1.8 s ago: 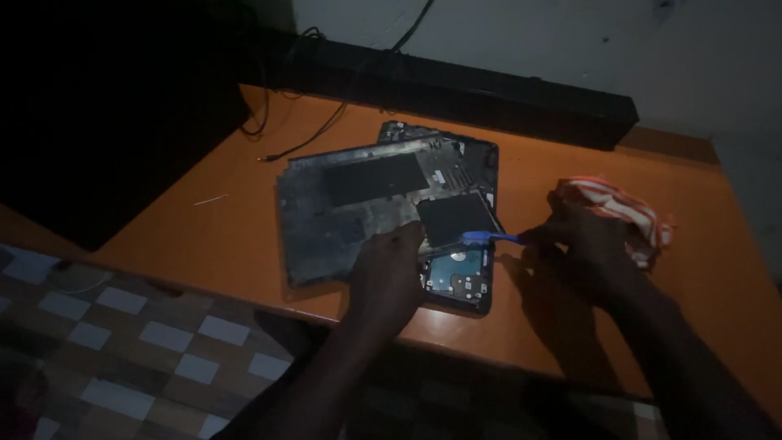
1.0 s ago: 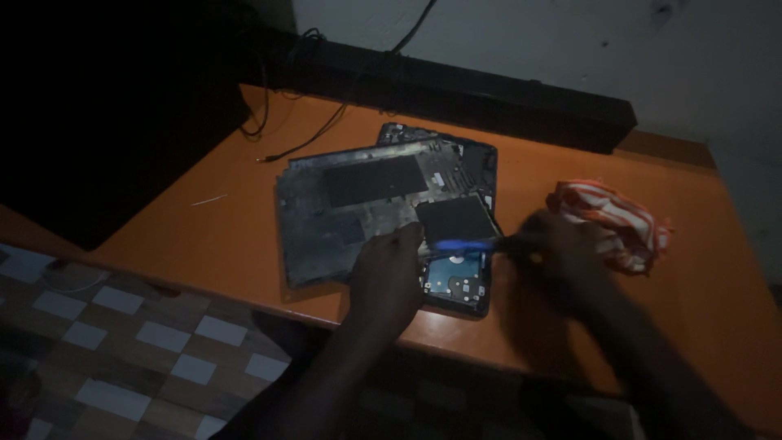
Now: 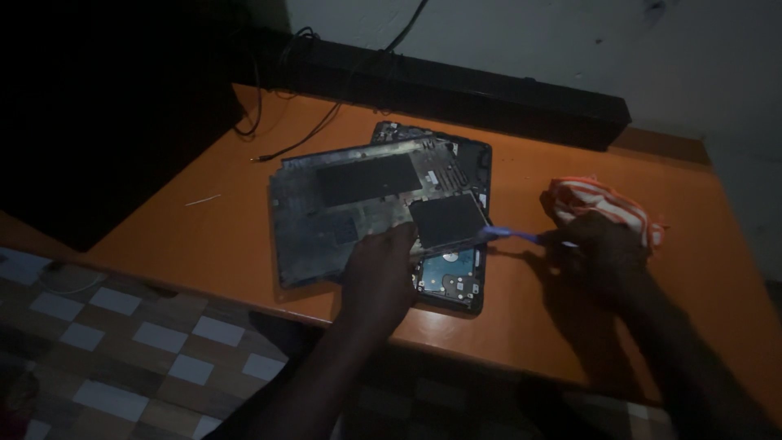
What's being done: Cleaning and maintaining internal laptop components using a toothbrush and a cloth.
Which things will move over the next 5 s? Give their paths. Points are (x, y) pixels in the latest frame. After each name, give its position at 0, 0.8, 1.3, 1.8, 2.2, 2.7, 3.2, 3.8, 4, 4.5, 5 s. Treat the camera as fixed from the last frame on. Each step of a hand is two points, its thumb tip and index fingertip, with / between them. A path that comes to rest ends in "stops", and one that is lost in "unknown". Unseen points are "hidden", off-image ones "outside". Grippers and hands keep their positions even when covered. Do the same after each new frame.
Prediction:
blue toothbrush: (528, 237) (516, 255) (500, 257) (505, 242) (501, 267) (500, 264) (511, 253) (502, 256) (495, 249) (471, 244) (493, 257)
dark grey laptop bottom cover: (373, 210) (359, 205) (366, 202) (367, 202) (392, 202) (397, 200) stops
left hand: (411, 274)/(413, 233) (431, 283)/(437, 255) (440, 277)/(438, 267) (437, 277)/(439, 266) (443, 299)/(434, 280) (446, 323)/(426, 299) (450, 315)/(455, 272) (446, 309)/(450, 284) (449, 311)/(454, 285) stops
right hand: (550, 251)/(541, 240) (544, 261)/(534, 254) (538, 260)/(529, 253) (537, 254)/(531, 250) (541, 268)/(532, 258) (544, 254)/(534, 243) (545, 260)/(533, 250) (542, 259)/(532, 253) (527, 261)/(514, 252) (503, 258)/(499, 260) (510, 272)/(511, 277)

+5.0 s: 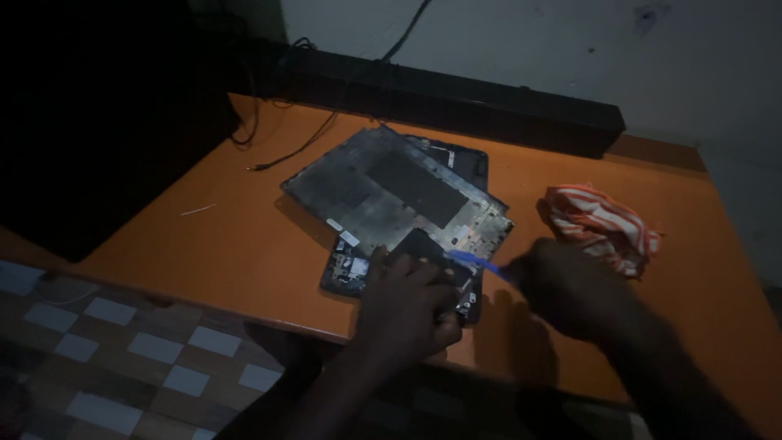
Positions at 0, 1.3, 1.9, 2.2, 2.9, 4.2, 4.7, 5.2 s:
blue toothbrush: (490, 266) (524, 237) (521, 247) (514, 252) (472, 243) (491, 213) (515, 236) (521, 243)
right hand: (508, 280)/(509, 285) (542, 254)/(541, 260) (546, 261)/(538, 262) (551, 243)/(540, 246) (513, 247)/(505, 242) (496, 239)/(502, 241) (555, 240)/(540, 246) (548, 253)/(545, 243)

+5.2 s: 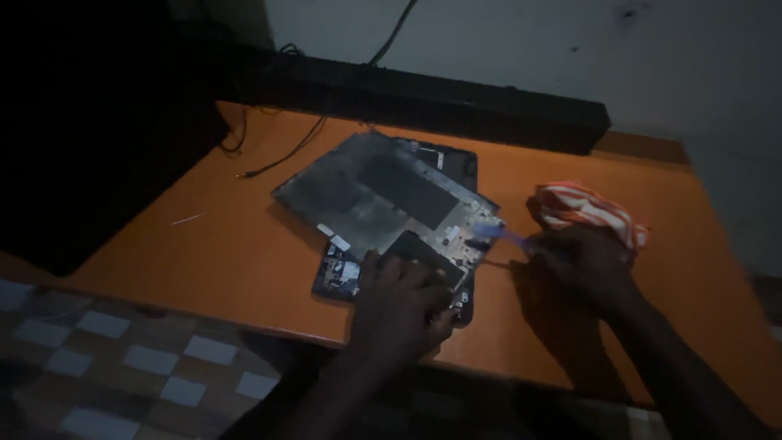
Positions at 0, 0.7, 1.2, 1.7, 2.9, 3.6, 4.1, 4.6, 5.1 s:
blue toothbrush: (517, 241) (489, 232) (489, 242) (472, 284) (457, 294) (462, 290) (476, 287) (471, 287) (455, 287)
dark grey laptop bottom cover: (387, 216) (427, 212) (404, 206) (411, 203) stops
left hand: (447, 321)/(443, 301) (350, 283)/(353, 266) (436, 313)/(414, 278) (437, 315)/(416, 270) (436, 318)/(418, 257) (437, 323)/(416, 263) (434, 310)/(417, 254) stops
right hand: (544, 250)/(541, 240) (474, 278)/(484, 287) (521, 250)/(504, 250) (517, 289)/(502, 281) (478, 314)/(483, 308) (490, 302)/(500, 312) (499, 306)/(498, 307) (496, 298)/(511, 315) (485, 312)/(485, 308)

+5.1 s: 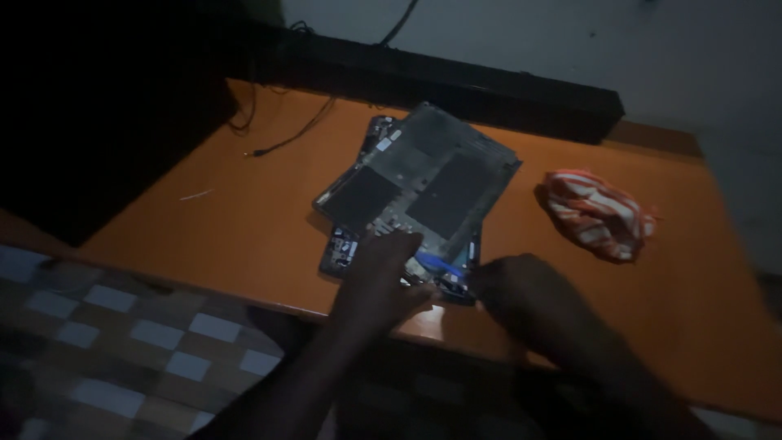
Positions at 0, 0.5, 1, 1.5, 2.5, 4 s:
blue toothbrush: (457, 273) (483, 283) (484, 244) (474, 257) (509, 210) (490, 177)
left hand: (437, 299)/(422, 239) (431, 299)/(417, 240) (435, 301)/(418, 243) (435, 297)/(420, 251) (432, 293)/(426, 272) (433, 297)/(423, 280)
right hand: (486, 297)/(486, 294) (503, 289)/(505, 296) (511, 263)/(510, 267) (512, 261)/(505, 261) (539, 220)/(529, 209) (500, 205)/(504, 199)

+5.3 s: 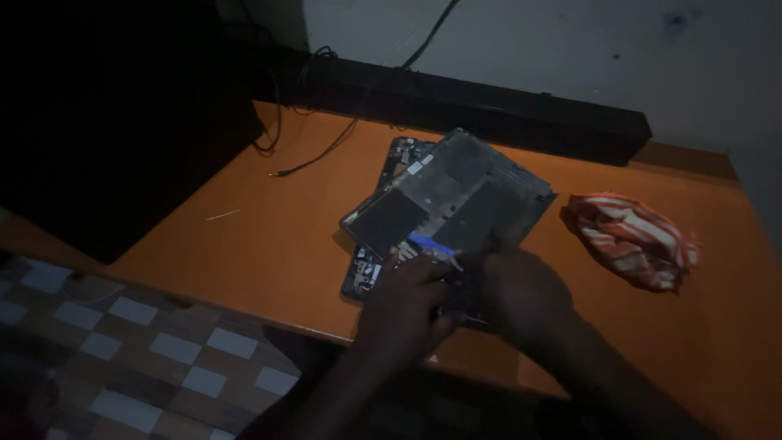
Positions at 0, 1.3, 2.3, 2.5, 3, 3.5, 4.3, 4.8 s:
blue toothbrush: (448, 252) (434, 216) (436, 210) (423, 235) (420, 252) (447, 232) (503, 217) (498, 209)
left hand: (455, 324)/(454, 291) (458, 322)/(449, 301) (459, 327)/(449, 308) (457, 329)/(446, 309) (455, 323)/(454, 302) stops
right hand: (483, 281)/(480, 271) (447, 240)/(447, 236) (440, 239)/(439, 246) (447, 247)/(448, 245) (449, 275)/(449, 262) (473, 268)/(472, 261) (522, 249)/(521, 246) (516, 235)/(520, 231)

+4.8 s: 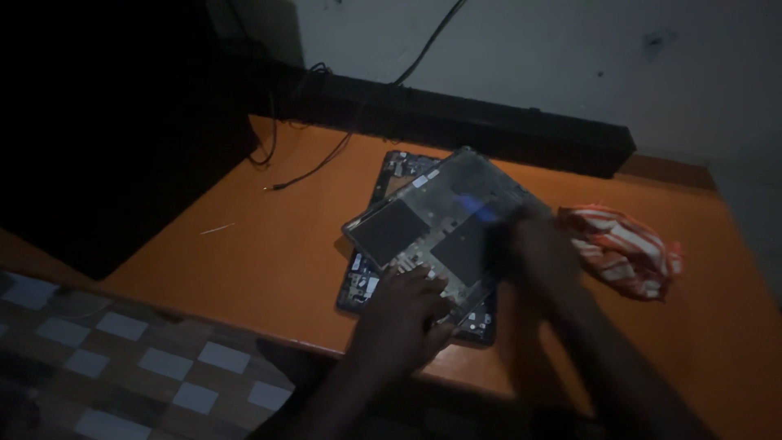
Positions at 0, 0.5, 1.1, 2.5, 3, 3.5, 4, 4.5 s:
blue toothbrush: (491, 218) (513, 221) (515, 230) (544, 262) (595, 212) (563, 231) (583, 236) (559, 234)
dark grey laptop bottom cover: (450, 231) (451, 230) (450, 229) (448, 227) (444, 221) (446, 178) (482, 216) (448, 213)
left hand: (451, 334)/(448, 311) (452, 333)/(446, 310) (453, 335)/(449, 307) (454, 333)/(445, 306) (454, 288)/(458, 256) (343, 213)/(363, 209) (381, 227)/(399, 217) (409, 263)/(413, 239)
right hand: (510, 243)/(513, 239) (524, 252)/(528, 245) (531, 262)/(524, 254) (569, 281)/(562, 272) (565, 241)/(566, 222) (558, 210)/(519, 215) (532, 240)/(525, 228) (551, 262)/(550, 260)

